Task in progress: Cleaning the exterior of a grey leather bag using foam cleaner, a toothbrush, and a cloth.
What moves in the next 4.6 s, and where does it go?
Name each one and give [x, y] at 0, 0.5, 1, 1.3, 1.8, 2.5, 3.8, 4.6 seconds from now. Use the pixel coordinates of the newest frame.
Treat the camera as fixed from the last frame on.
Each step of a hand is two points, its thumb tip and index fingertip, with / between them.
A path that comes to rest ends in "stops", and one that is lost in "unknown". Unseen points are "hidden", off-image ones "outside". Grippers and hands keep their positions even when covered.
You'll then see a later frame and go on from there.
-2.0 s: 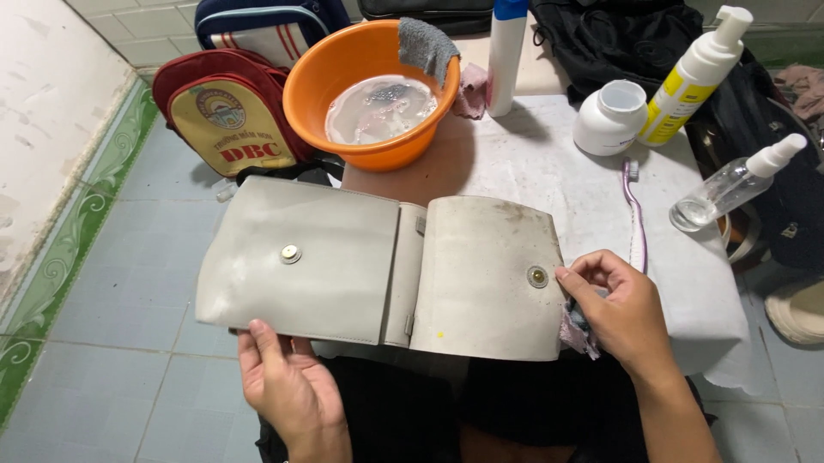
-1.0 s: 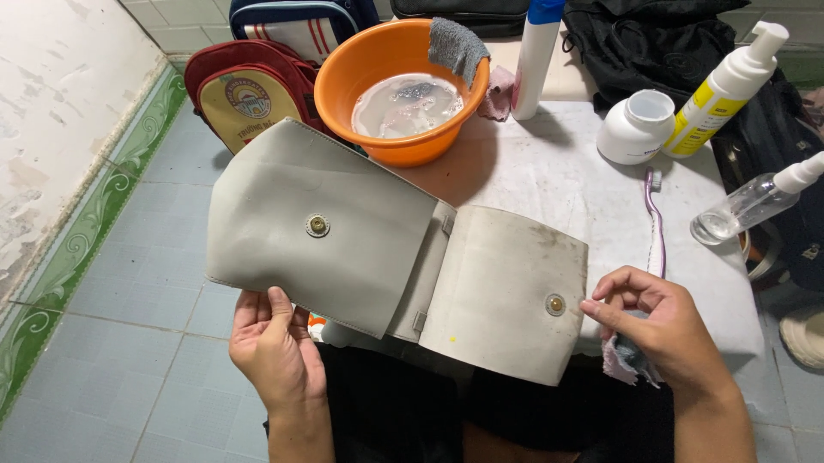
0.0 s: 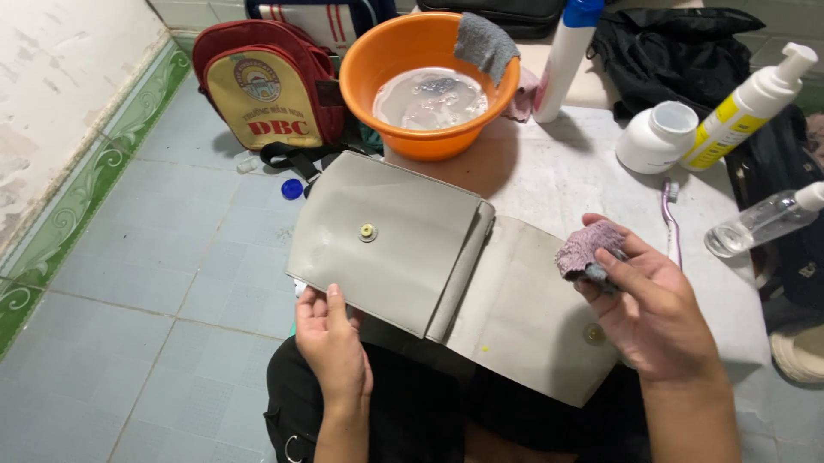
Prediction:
grey leather flap bag: [451, 273] [465, 274] [460, 245] [478, 237] [485, 257] [532, 240] [483, 227] [483, 227]
small pink and grey cloth: [590, 253] [634, 355] [658, 364] [671, 317] [579, 154] [573, 144] stops
small clear spray bottle: [765, 221] [765, 221] [765, 221] [765, 221] [765, 221] [765, 221] [577, 311] [553, 317]
left hand: [317, 290]/[314, 274] [317, 285]/[316, 270] [327, 302]/[320, 286] [373, 312]/[336, 298] [401, 328]/[358, 311] [476, 324]/[438, 299] [523, 434]/[528, 424] [591, 418]/[515, 314]
right hand: [590, 280]/[587, 264] [639, 365]/[609, 314] [693, 413]/[679, 341] [685, 366]/[693, 294] [611, 151]/[641, 153] [738, 237]/outside [568, 269]/[568, 195] [519, 298]/[540, 202]

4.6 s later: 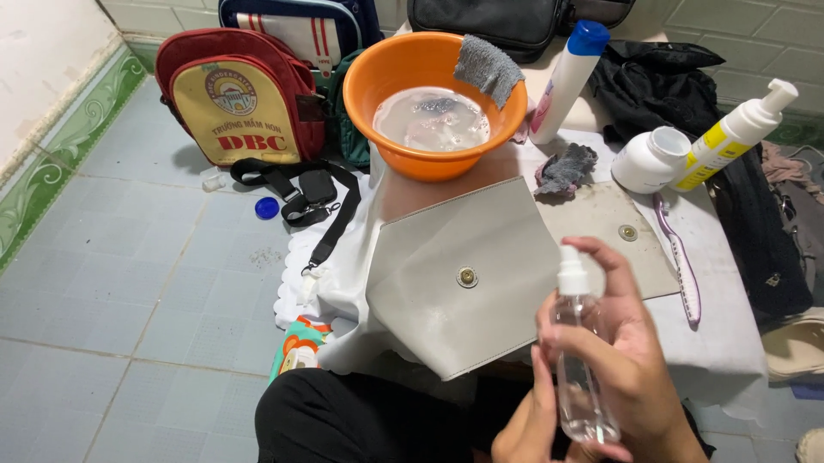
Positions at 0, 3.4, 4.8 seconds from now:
small clear spray bottle: [581, 350] [557, 342] [565, 390]
left hand: [635, 453]/[539, 348] [591, 416]/[559, 362] [544, 437]/[554, 398]
right hand: [553, 335]/[563, 237] [529, 346]/[548, 257] [594, 339]/[550, 392]

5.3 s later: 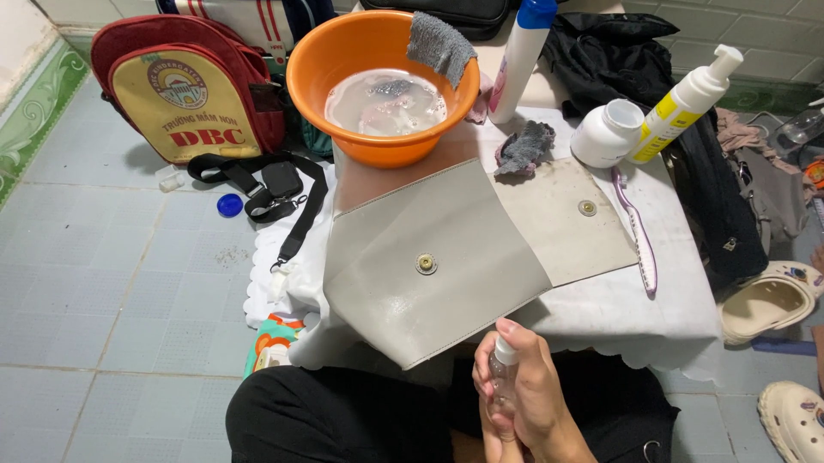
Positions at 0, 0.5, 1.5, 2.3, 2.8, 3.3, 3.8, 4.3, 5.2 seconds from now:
small pink and grey cloth: [524, 149] [524, 149] [524, 149] [524, 149] [524, 149] [524, 149] [517, 153] [435, 41] [377, 115]
small clear spray bottle: [503, 379] [520, 374] [534, 351] [599, 358] [717, 204] [700, 191] stops
right hand: [506, 325]/[483, 379] [527, 324]/[503, 367] [558, 301]/[521, 338] [555, 381]/[568, 354] [670, 220]/[709, 186] [740, 222]/[797, 206] [515, 162]/[521, 143] [444, 69]/[446, 36] [379, 139]/[387, 129]

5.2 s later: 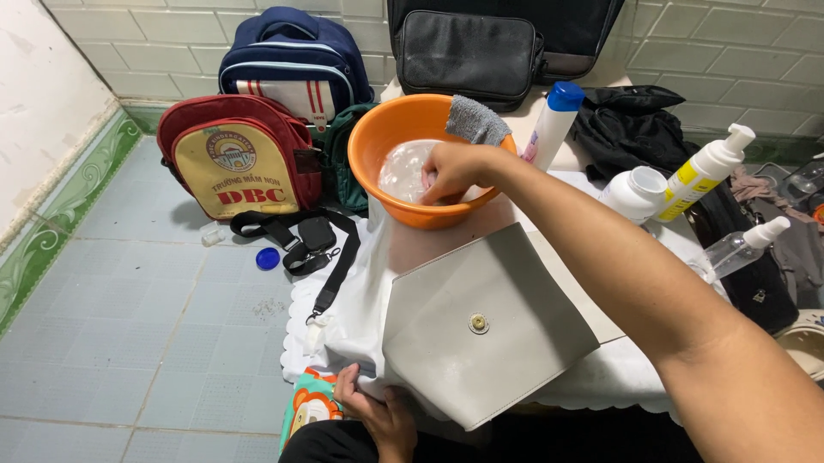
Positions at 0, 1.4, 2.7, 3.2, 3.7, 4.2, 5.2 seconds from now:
small pink and grey cloth: [430, 184] hidden [455, 110] [593, 271] [488, 386] [490, 373] [499, 335]
left hand: [390, 385]/[357, 366] [394, 383]/[364, 366] [392, 383]/[363, 369] [418, 433]/[364, 394] [452, 400]/[458, 404] stops
right hand: [431, 205]/[438, 196] [438, 140]/[436, 151] [445, 136]/[463, 109] [582, 300]/[606, 240] [492, 416]/[484, 396] [494, 402]/[487, 382] [504, 355]/[494, 340]

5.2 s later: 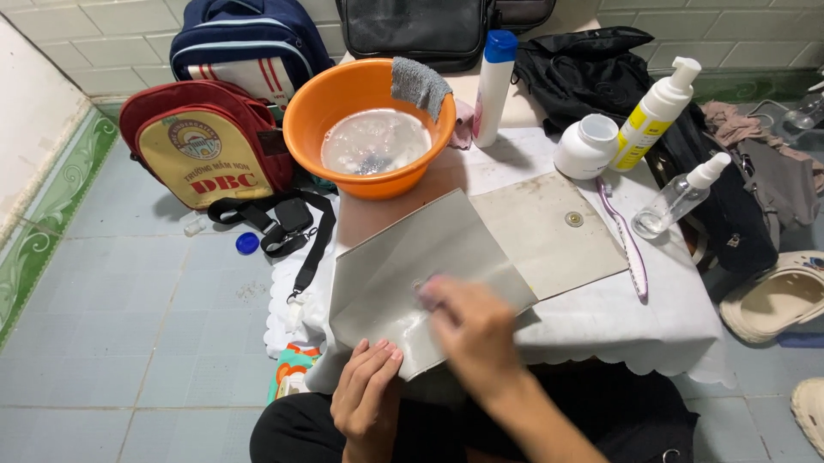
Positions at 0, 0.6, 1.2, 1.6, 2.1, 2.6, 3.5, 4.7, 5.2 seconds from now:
small pink and grey cloth: [434, 291] [402, 284] [379, 288] [443, 253] [471, 244] [357, 266] [460, 316] [472, 310] [551, 226]
right hand: [439, 310]/[425, 295] [420, 285]/[402, 283] [383, 294]/[378, 287] [446, 266]/[435, 254] [469, 250]/[462, 245] [369, 277]/[359, 267] [470, 319]/[455, 305] [481, 325]/[458, 320] [550, 233]/[552, 206]

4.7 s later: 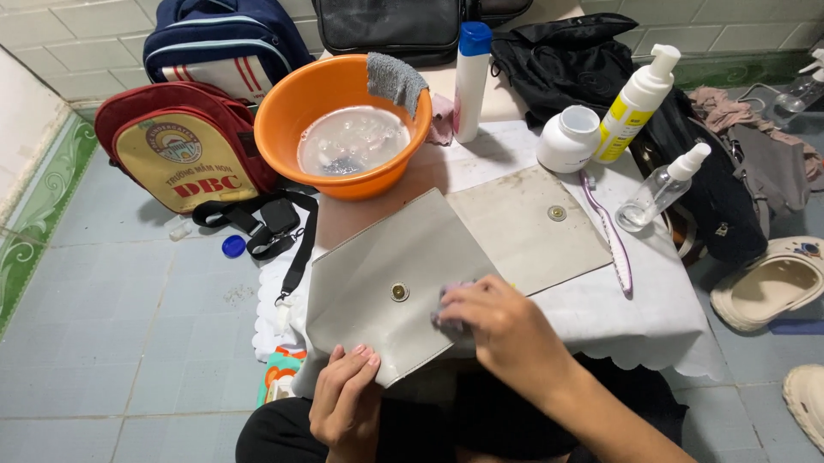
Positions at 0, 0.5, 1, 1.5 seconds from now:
small pink and grey cloth: [452, 311] [528, 223] [632, 303] [605, 306]
left hand: [380, 367]/[380, 362] [380, 371]/[380, 366] [427, 316]/[415, 300] [478, 220]/[475, 220]
right hand: [462, 327]/[437, 323] [527, 230]/[527, 203] [658, 297]/[644, 260] [627, 300]/[617, 268]

